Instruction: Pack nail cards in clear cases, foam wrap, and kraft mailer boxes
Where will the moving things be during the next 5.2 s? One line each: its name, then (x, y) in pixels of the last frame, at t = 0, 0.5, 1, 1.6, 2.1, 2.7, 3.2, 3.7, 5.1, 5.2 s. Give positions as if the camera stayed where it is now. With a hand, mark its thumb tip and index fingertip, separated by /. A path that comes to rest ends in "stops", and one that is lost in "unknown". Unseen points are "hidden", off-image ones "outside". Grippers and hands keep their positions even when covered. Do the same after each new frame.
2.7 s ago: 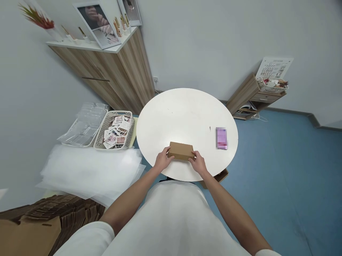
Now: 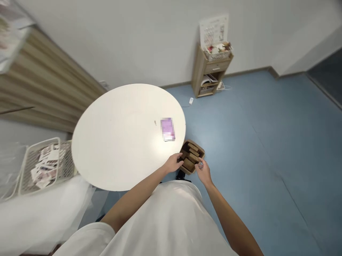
white card with pink nails: hidden hidden hidden (30, 184) (31, 183) (24, 182) (25, 189) (84, 180) (115, 162) (114, 162)
left hand: (183, 162)/(183, 154) (117, 181)/(118, 173) (56, 214)/(58, 205) (33, 201)/(34, 196) (38, 187)/(36, 181) (25, 187)/(21, 179) (28, 199)/(26, 185) (79, 187)/(83, 171) (109, 166)/(113, 166) (107, 165)/(112, 163)
right hand: (196, 164)/(198, 158) (131, 169)/(134, 165) (60, 200)/(68, 194) (40, 182)/(45, 179) (43, 179)/(44, 173) (41, 178)/(40, 171) (32, 192)/(37, 178) (89, 185)/(97, 171) (120, 159)/(124, 155) (120, 162)/(124, 156)

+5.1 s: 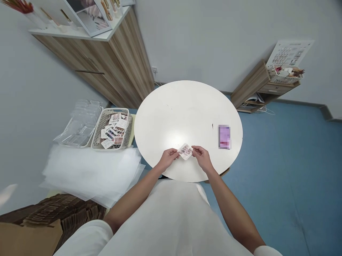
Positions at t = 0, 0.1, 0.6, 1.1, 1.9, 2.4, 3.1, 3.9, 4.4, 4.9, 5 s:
white card with pink nails: (185, 151) (184, 151) (174, 155) (172, 156) (155, 143) (148, 134) stops
left hand: (180, 153)/(179, 154) (178, 151)/(178, 150) (171, 158)/(170, 150) (169, 162)/(169, 153) (150, 152)/(146, 140) (144, 143)/(140, 133) (142, 142)/(138, 132) (133, 175)/(133, 168) (99, 191)/(100, 181) (80, 168)/(80, 163) (77, 162)/(76, 158)
right hand: (193, 151)/(192, 148) (191, 154)/(191, 149) (177, 163)/(179, 149) (174, 162)/(177, 151) (157, 149)/(162, 141) (151, 140)/(156, 133) (152, 139)/(156, 132) (149, 166)/(146, 160) (124, 169)/(123, 165) (100, 158)/(99, 154) (95, 153)/(95, 149)

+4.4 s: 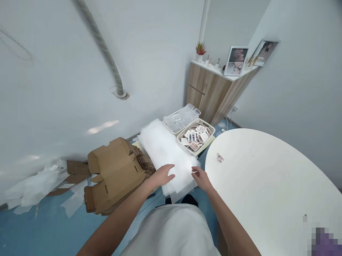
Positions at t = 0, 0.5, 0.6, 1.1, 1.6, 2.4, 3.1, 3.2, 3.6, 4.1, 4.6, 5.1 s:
clear hinged plastic case: hidden hidden hidden (168, 122) (167, 122) (169, 129) (194, 167) (202, 174) (243, 214) (285, 242) (273, 229) (273, 228)
left hand: (175, 176)/(176, 168) (171, 147)/(169, 143) (170, 142)/(167, 138) (169, 126)/(167, 122) (166, 125)/(165, 124) (165, 131)/(164, 132) (188, 166)/(184, 161) (196, 172)/(192, 167) (238, 209)/(228, 199) (267, 225)/(261, 221) (268, 223)/(260, 214) (266, 228)/(263, 210)
right hand: (193, 174)/(191, 169) (184, 151)/(183, 147) (182, 144)/(182, 142) (171, 126)/(170, 123) (167, 129)/(166, 125) (173, 131)/(175, 130) (201, 174)/(203, 170) (210, 182)/(212, 178) (232, 224)/(240, 214) (275, 250)/(287, 235) (276, 247)/(289, 228) (273, 245)/(284, 224)

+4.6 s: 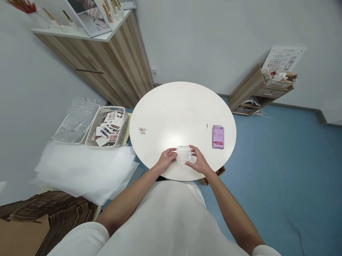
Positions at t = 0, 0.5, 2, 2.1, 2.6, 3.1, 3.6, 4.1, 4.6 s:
clear hinged plastic case: (183, 154) (183, 153) (181, 155) (180, 156) (177, 155) (177, 153) (177, 157) (178, 155) (180, 146)
left hand: (178, 154)/(177, 150) (178, 158)/(178, 146) (176, 167)/(178, 147) (175, 167)/(177, 147) (172, 161)/(172, 148) (172, 162)/(172, 150) (173, 162)/(173, 152) (173, 163)/(173, 155) (176, 157)/(176, 148)
right hand: (186, 163)/(190, 146) (186, 163)/(187, 146) (183, 167)/(186, 148) (183, 167)/(185, 149) (186, 150)/(183, 147) (187, 149)/(184, 148) (182, 160)/(184, 155) (182, 161)/(185, 157) (184, 153)/(184, 150)

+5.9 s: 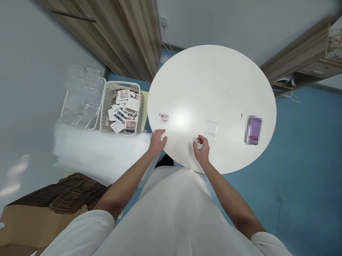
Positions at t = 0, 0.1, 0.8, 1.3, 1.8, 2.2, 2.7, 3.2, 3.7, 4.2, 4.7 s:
white card with pink nails: (164, 118) (164, 118) (164, 118) (170, 125) (208, 140) (209, 139) (209, 139) (210, 148) (206, 159) (200, 163) (212, 160)
clear hinged plastic case: (209, 137) (209, 137) (209, 137) (209, 137) (209, 137) (208, 136) (208, 136) (209, 145) (207, 155) (200, 160) (212, 159)
left hand: (166, 137)/(166, 131) (161, 132)/(160, 124) (160, 123)/(162, 113) (167, 131)/(169, 118) (202, 146)/(205, 135) (201, 145)/(206, 134) (200, 142)/(200, 136) (204, 147)/(202, 142) (200, 158)/(199, 152) (194, 159)/(195, 154) (206, 164)/(203, 159)
right hand: (196, 143)/(199, 136) (184, 140)/(187, 132) (168, 123)/(170, 114) (174, 132)/(177, 119) (209, 148)/(213, 136) (209, 147)/(211, 135) (213, 143)/(213, 134) (219, 144)/(217, 140) (217, 152)/(215, 146) (209, 164)/(209, 155) (216, 165)/(218, 156)

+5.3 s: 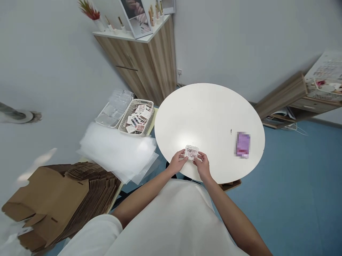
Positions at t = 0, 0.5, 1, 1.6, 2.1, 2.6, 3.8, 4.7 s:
white card with pink nails: (191, 153) (166, 133) (163, 124) stops
clear hinged plastic case: (191, 153) (166, 133) (163, 124) stops
white foam wrap sheet: (118, 151) (118, 151) (118, 151) (118, 151) (118, 151) (113, 148) (169, 145) (198, 142)
left hand: (188, 157)/(186, 150) (164, 135)/(162, 131) (161, 130)/(160, 124) (151, 146)/(150, 141) (140, 162)/(135, 155) (136, 163)/(134, 157) (159, 144)/(150, 134) (190, 151)/(190, 140)
right hand: (195, 158)/(198, 153) (168, 139)/(172, 133) (162, 130)/(166, 125) (157, 142)/(157, 135) (140, 149)/(140, 144) (138, 144)/(137, 144) (187, 149)/(188, 147) (201, 162)/(205, 152)

